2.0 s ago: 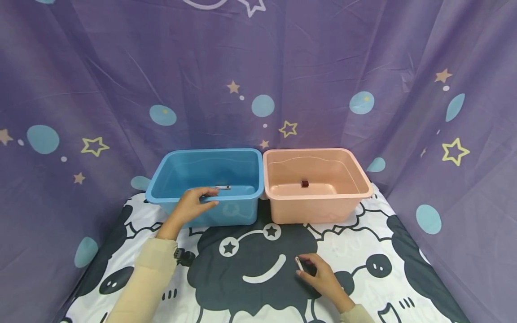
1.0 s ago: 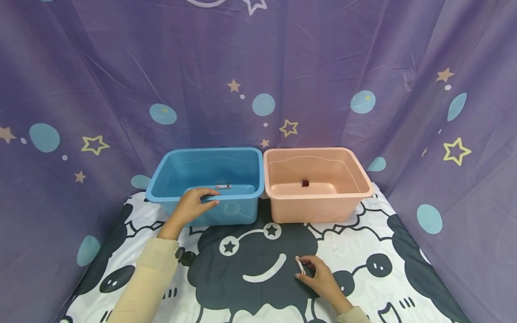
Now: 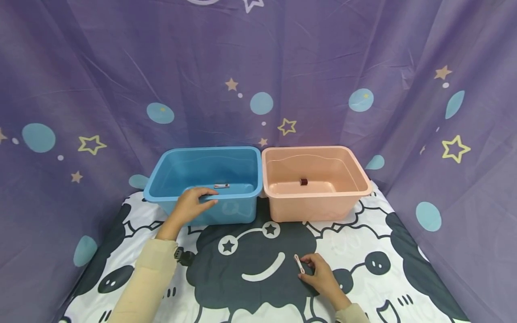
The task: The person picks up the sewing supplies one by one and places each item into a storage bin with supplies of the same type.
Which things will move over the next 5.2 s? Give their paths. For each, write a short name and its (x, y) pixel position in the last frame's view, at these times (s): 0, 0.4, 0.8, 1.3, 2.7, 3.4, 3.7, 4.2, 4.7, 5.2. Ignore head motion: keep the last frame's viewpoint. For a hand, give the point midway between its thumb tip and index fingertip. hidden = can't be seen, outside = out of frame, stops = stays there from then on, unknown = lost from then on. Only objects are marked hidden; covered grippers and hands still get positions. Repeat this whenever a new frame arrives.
small pale pink stick-shaped sewing tool: (299, 264) (299, 263) (299, 262) (299, 262) (299, 259) (295, 256) (292, 252) (287, 245) (283, 240) (280, 235)
right hand: (294, 269) (295, 268) (296, 268) (295, 267) (296, 264) (292, 261) (289, 256) (285, 249) (281, 244) (278, 240)

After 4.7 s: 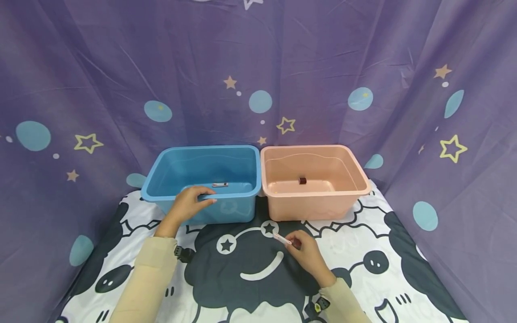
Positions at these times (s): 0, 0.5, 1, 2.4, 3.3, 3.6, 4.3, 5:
small pale pink stick-shaped sewing tool: (282, 240) (279, 235) (276, 230) (268, 212) (265, 204) (264, 201) (261, 194) (258, 189)
right hand: (280, 243) (277, 240) (274, 233) (268, 217) (264, 207) (264, 204) (261, 196) (257, 191)

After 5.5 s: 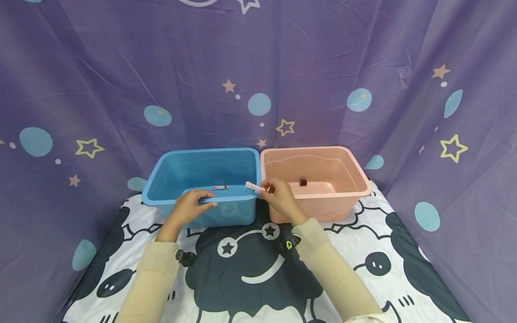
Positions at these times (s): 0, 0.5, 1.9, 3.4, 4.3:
small pale pink stick-shaped sewing tool: (255, 188) (251, 183) (242, 178) hidden hidden
right hand: (254, 190) (250, 186) (240, 180) (236, 179) (247, 184)

